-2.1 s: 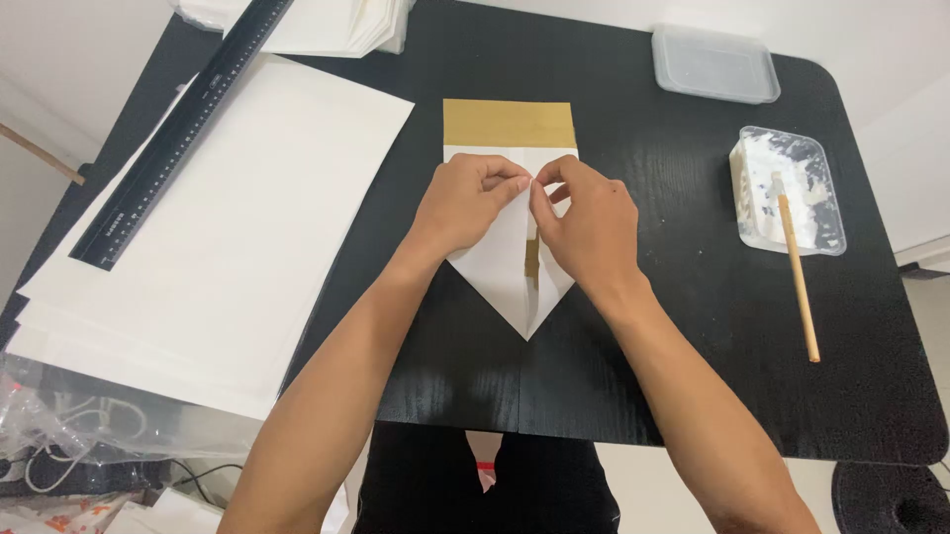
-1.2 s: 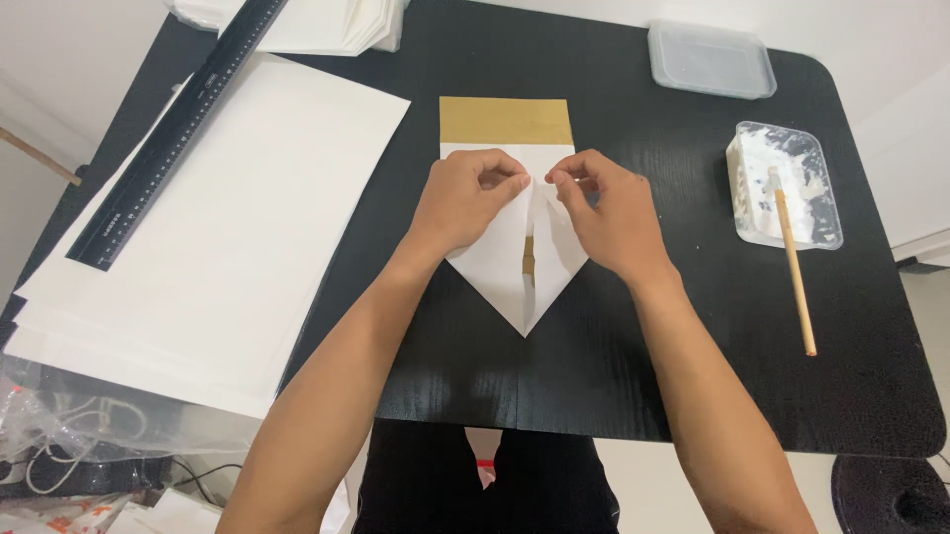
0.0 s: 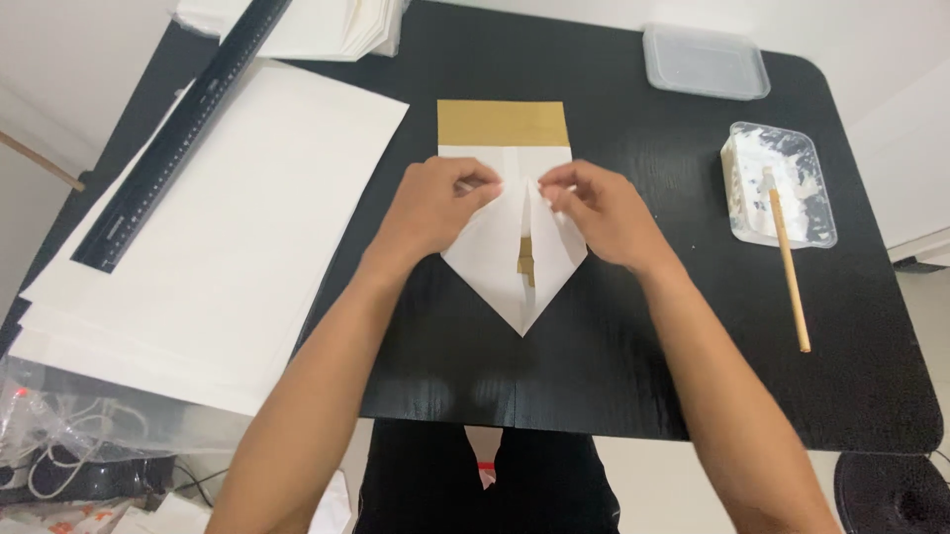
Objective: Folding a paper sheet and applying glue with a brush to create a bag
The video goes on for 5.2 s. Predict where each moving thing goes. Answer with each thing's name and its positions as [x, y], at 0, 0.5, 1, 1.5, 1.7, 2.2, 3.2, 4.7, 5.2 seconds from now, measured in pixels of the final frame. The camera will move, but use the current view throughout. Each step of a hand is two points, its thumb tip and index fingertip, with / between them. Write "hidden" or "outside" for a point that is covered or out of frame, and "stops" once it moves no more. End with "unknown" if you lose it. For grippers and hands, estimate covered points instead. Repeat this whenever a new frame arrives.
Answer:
left hand: [498, 188]/[502, 182] [460, 233]/[466, 220] [460, 232]/[465, 222] [467, 230]/[470, 220] [471, 228]/[474, 215] [474, 222]/[478, 219] [485, 222]/[490, 218] [492, 216]/[498, 209] [495, 211]/[501, 208]
right hand: [548, 191]/[542, 183] [564, 234]/[555, 222] [567, 231]/[560, 218] [569, 233]/[563, 220] [568, 232]/[562, 221] [560, 232]/[559, 223] [553, 228]/[557, 219] [553, 224]/[550, 216] [553, 223]/[551, 214]

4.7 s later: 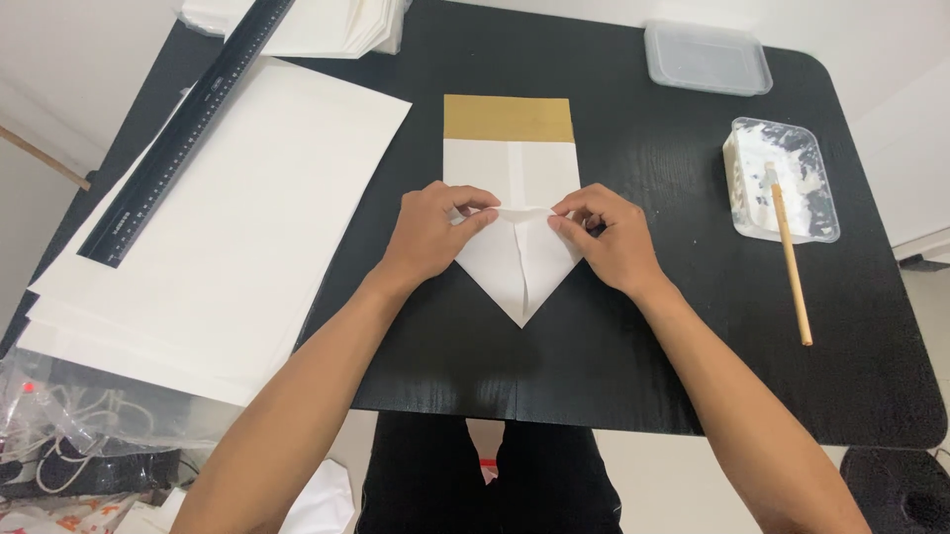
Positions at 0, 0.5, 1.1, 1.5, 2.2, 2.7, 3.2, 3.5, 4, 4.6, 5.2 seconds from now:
left hand: [494, 211]/[500, 204] [497, 206]/[503, 203] [480, 213]/[490, 207] [477, 213]/[490, 204] [476, 218]/[481, 200] [476, 216]/[480, 211] stops
right hand: [555, 219]/[552, 211] [554, 219]/[553, 209] [557, 223]/[551, 215] [559, 219]/[551, 207] [502, 225]/[496, 204] [500, 215]/[497, 215] [558, 198]/[546, 178] [553, 220]/[548, 214] [528, 202]/[523, 197] [517, 201]/[516, 196] [556, 225]/[548, 215]

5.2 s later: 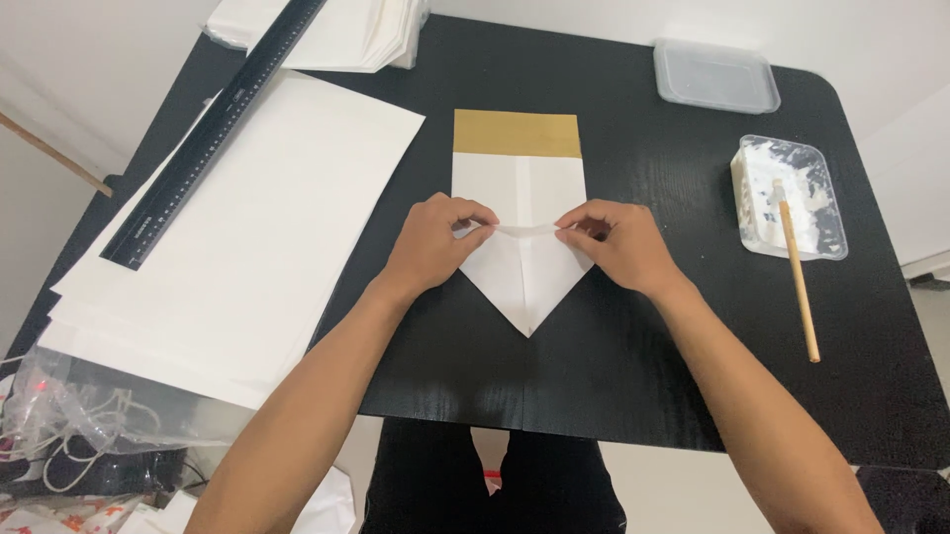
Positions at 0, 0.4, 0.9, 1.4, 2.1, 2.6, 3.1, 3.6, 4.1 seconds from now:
left hand: [490, 228]/[498, 223] [488, 231]/[492, 230] [516, 280]/[518, 285] [514, 337]/[520, 332] [501, 344]/[511, 338] [518, 339]/[524, 333] [502, 340]/[514, 325] [494, 333]/[521, 322] [491, 332]/[513, 330]

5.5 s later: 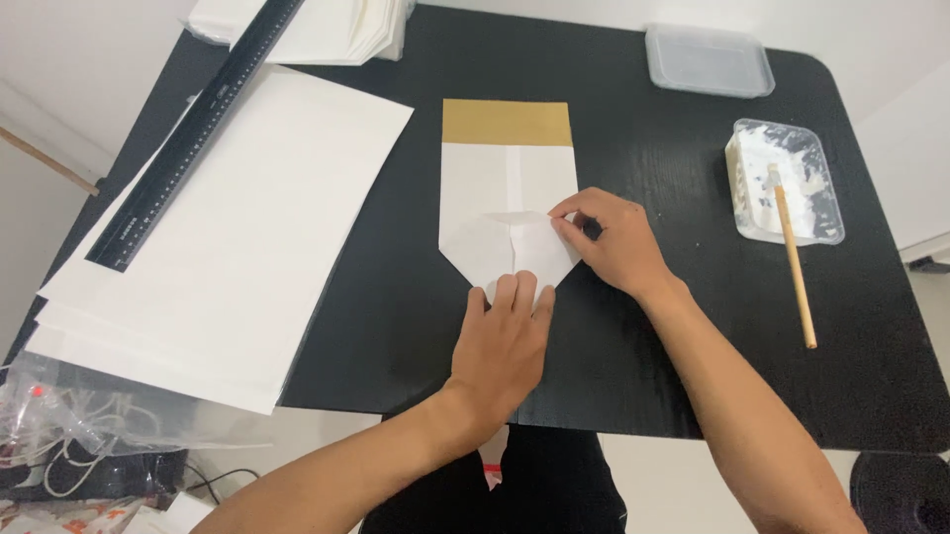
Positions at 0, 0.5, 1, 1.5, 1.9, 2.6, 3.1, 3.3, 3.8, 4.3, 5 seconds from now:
left hand: [532, 323]/[545, 290] [514, 347]/[519, 312] [513, 359]/[522, 329] [523, 371]/[517, 334] [519, 367]/[520, 357] [529, 366]/[516, 329] [520, 369]/[528, 338] [524, 367]/[531, 338] [477, 236]/[482, 216] [482, 215]/[485, 213] [478, 224]/[484, 225]

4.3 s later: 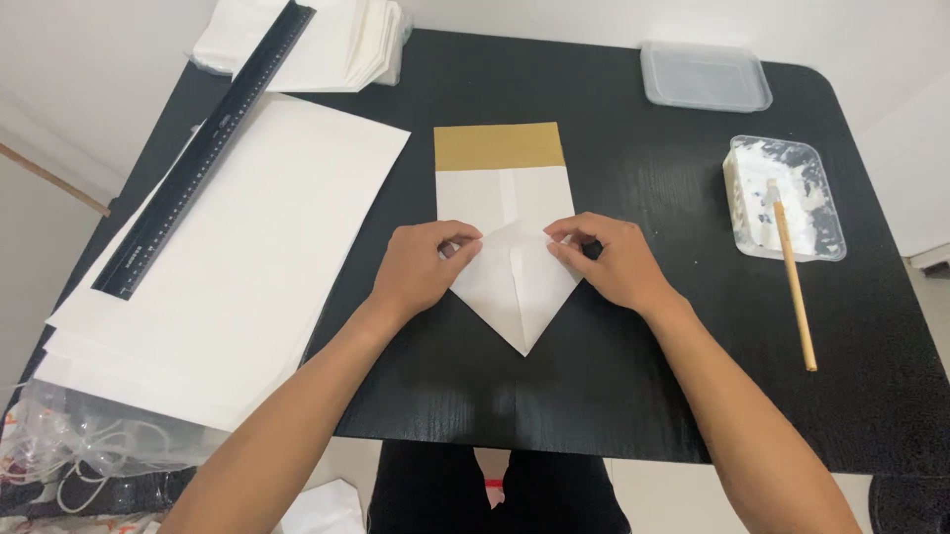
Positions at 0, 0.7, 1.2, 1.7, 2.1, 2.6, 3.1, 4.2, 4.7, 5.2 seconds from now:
left hand: [476, 241]/[480, 237] [472, 250]/[479, 250] [473, 251]/[483, 233] [449, 299]/[454, 296] [448, 302]/[463, 291] [447, 304]/[464, 298] [469, 331]/[479, 328] [474, 365]/[495, 359] [474, 359]/[494, 355] [478, 351]/[490, 349]
right hand: [554, 248]/[547, 234] [554, 250]/[544, 246] [555, 255]/[546, 239] [585, 285]/[572, 279] [575, 315]/[559, 300] [545, 367]/[518, 356] [544, 360]/[524, 337] [532, 376]/[516, 367] [537, 382]/[517, 371] [536, 389]/[513, 362]

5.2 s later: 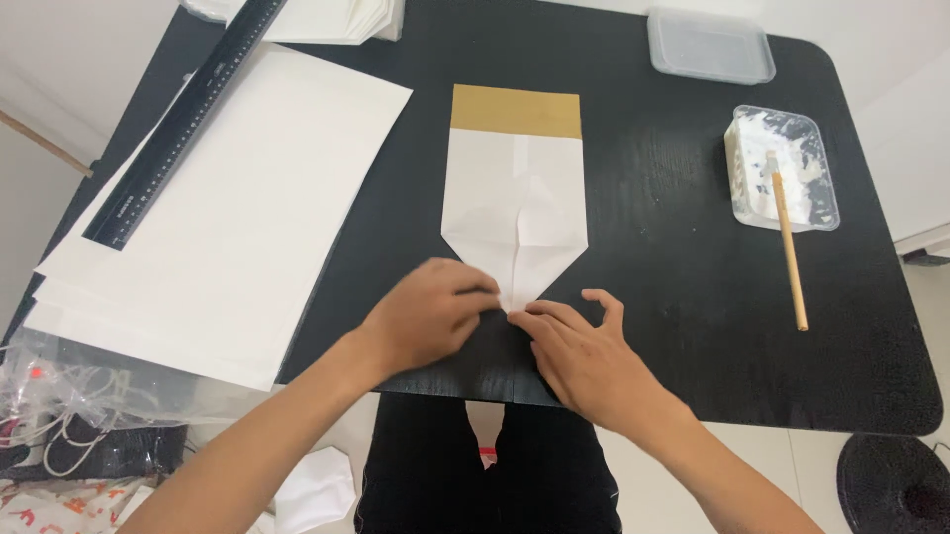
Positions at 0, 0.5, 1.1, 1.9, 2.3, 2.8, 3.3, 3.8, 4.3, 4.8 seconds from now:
left hand: [481, 308]/[493, 307] [474, 218]/[483, 200] [483, 213]/[492, 209] [486, 229]/[498, 228] [492, 227]/[506, 215] [486, 212]/[503, 192] [479, 211]/[491, 204] [483, 218]/[493, 208] stops
right hand: [539, 343]/[516, 319] [564, 230]/[557, 205] [562, 218]/[552, 210] [560, 240]/[544, 234] [558, 238]/[546, 208] [571, 233]/[563, 223] [578, 275]/[561, 278] [558, 290]/[529, 272] [562, 312]/[526, 299] [560, 338]/[521, 311]

